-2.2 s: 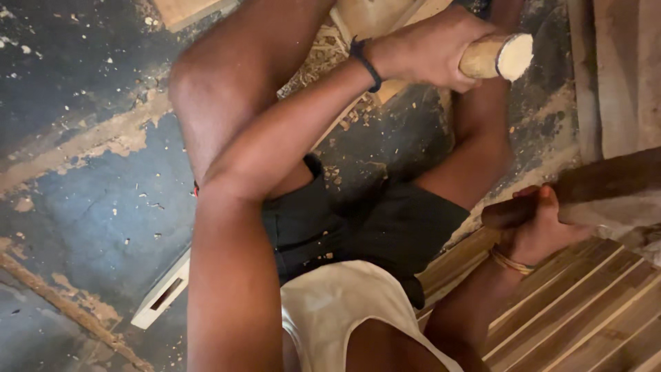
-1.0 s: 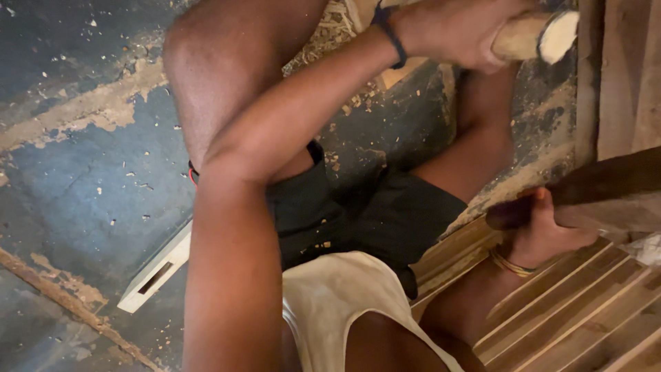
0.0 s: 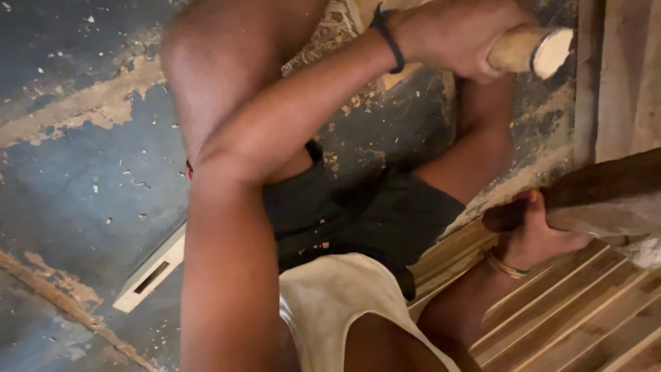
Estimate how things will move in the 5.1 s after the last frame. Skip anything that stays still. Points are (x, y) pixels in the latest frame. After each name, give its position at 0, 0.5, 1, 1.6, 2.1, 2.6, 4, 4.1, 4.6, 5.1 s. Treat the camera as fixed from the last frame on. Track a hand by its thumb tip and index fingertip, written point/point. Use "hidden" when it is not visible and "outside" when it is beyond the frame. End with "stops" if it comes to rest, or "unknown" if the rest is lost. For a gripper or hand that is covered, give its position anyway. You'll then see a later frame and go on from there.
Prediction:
wooden-handled chisel: (509, 51) (515, 61) (512, 61) (509, 63) (506, 46) (469, 37) outside outside (482, 72) (489, 77)
wooden club mallet: (599, 198) (603, 197) (613, 217) (605, 192) (633, 212) (583, 97) (418, 95) (422, 95) (410, 118) (414, 118)
left hand: (497, 79)/(531, 41) (500, 87)/(528, 53) (500, 86)/(528, 58) (492, 90)/(526, 58) (493, 75)/(524, 41) (461, 71)/(485, 43) outside outside (488, 100)/(512, 66) (492, 103)/(517, 73)
right hand: (536, 192)/(574, 196) (537, 189)/(593, 197) (561, 199)/(621, 209) (545, 171)/(627, 198) (609, 199)/outside (511, 159)/(613, 144) (383, 139)/(393, 131) (386, 139)/(394, 131) stops

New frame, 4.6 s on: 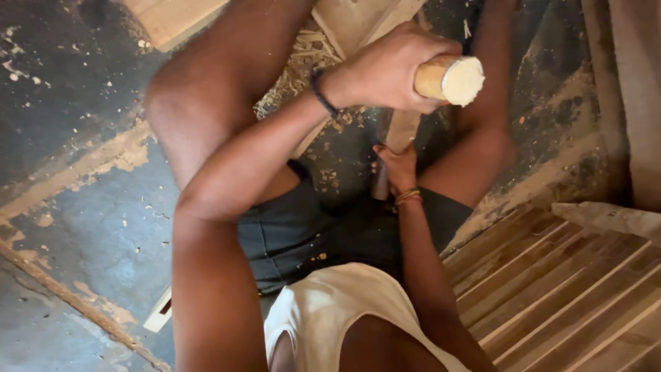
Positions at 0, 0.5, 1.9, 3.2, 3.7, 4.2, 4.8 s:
wooden-handled chisel: (432, 77) (438, 82) (442, 77) (454, 80) (453, 87) (455, 90) (459, 86)
left hand: (443, 103)/(459, 67) (447, 105)/(463, 74) (448, 100)/(467, 70) (453, 103)/(460, 79) (447, 109)/(464, 82) (449, 113)/(464, 80) (453, 111)/(472, 79)

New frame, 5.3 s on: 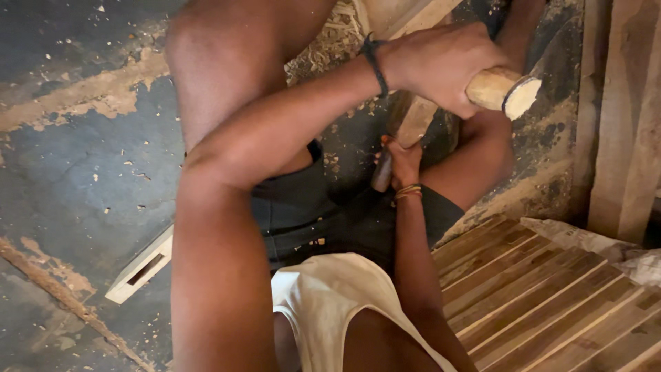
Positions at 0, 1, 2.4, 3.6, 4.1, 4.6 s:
wooden-handled chisel: (485, 88) (479, 104) (489, 77) (476, 78) (479, 77) (477, 91)
wooden club mallet: (415, 120) (415, 117) (492, 121) (605, 206) (595, 205) (601, 224)
left hand: (473, 108)/(496, 86) (470, 123)/(488, 103) (477, 103)/(504, 72) (466, 104)/(490, 80) (473, 101)/(492, 77) (467, 107)/(484, 89)
right hand: (385, 137)/(393, 133) (384, 135)/(392, 131) (427, 154)/(448, 149) (536, 193)/(574, 202) (528, 194)/(550, 201) (507, 191)/(580, 204)

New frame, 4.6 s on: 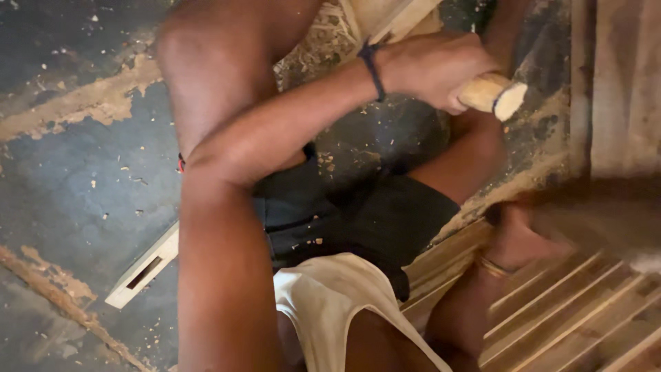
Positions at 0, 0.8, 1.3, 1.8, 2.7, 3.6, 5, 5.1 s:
wooden-handled chisel: (475, 92) (455, 72) (433, 66) (429, 3) (462, 73) (477, 79) (478, 84) (476, 88)
wooden club mallet: (604, 217) (528, 100) (490, 89) (627, 158) (624, 236) (626, 230) (630, 233) (629, 235)
left hand: (466, 108)/(482, 89) (450, 97)/(474, 69) (460, 95)/(502, 42) (451, 38)/outside (459, 98)/(480, 74) (470, 104)/(481, 76) (466, 106)/(489, 82) (464, 110)/(487, 87)
right hand: (510, 188)/(582, 198) (495, 169)/(577, 151) (492, 163)/(557, 134) (534, 165)/(602, 175) (603, 216)/(630, 214) (608, 211)/(635, 209) (594, 208)/(629, 217) (594, 212)/(631, 215)

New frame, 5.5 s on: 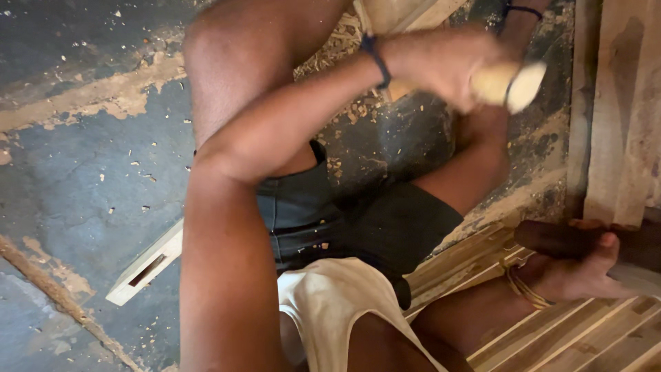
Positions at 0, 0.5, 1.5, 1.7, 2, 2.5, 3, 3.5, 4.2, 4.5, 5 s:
wooden-handled chisel: (489, 84) (470, 88) (497, 92) (499, 96) (494, 84) (493, 89) (492, 102) (477, 95) (479, 87) (487, 85) (480, 87)
wooden club mallet: (632, 255) (623, 253) (632, 247) (591, 169) (595, 157) (611, 180) (621, 222) (612, 172) (647, 234) (641, 238) (641, 243)
left hand: (467, 110)/(489, 86) (461, 113)/(488, 93) (486, 115)/(511, 80) (478, 116)/(507, 84) (482, 110)/(503, 85) (478, 113)/(505, 87) (480, 118)/(502, 93) (465, 114)/(481, 92) (474, 115)/(489, 94) (480, 111)/(501, 85) (471, 110)/(490, 87)
right hand: (606, 238)/(647, 242) (605, 234)/(610, 232) (608, 224)/(640, 240) (522, 202)/(596, 198) (495, 188)/(578, 186) (519, 195)/(596, 203) (547, 212)/(614, 224) (517, 189)/(594, 201) (568, 206)/(634, 221) (570, 220)/(604, 221) (568, 219)/(611, 225)

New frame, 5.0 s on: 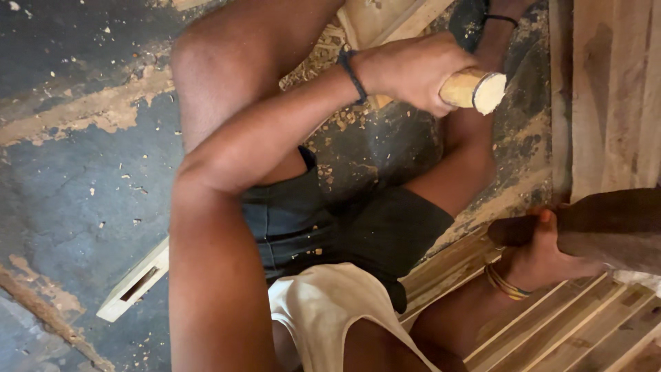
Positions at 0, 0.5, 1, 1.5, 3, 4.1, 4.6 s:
wooden-handled chisel: (456, 88) (466, 106) (452, 85) (438, 68) outside outside outside
wooden club mallet: (615, 229) (616, 227) (609, 181) (630, 148) (403, 105) (384, 113) (384, 113)
left hand: (450, 110)/(466, 88) (453, 123)/(476, 102) (445, 109)/(469, 82) (436, 94)/(452, 69) outside outside outside
right hand: (547, 210)/(587, 214) (549, 195)/(579, 200) (519, 176)/(580, 187) (510, 184)/(583, 174) (373, 152)/(381, 139) (357, 96)/(356, 70) (362, 106)/(357, 86)

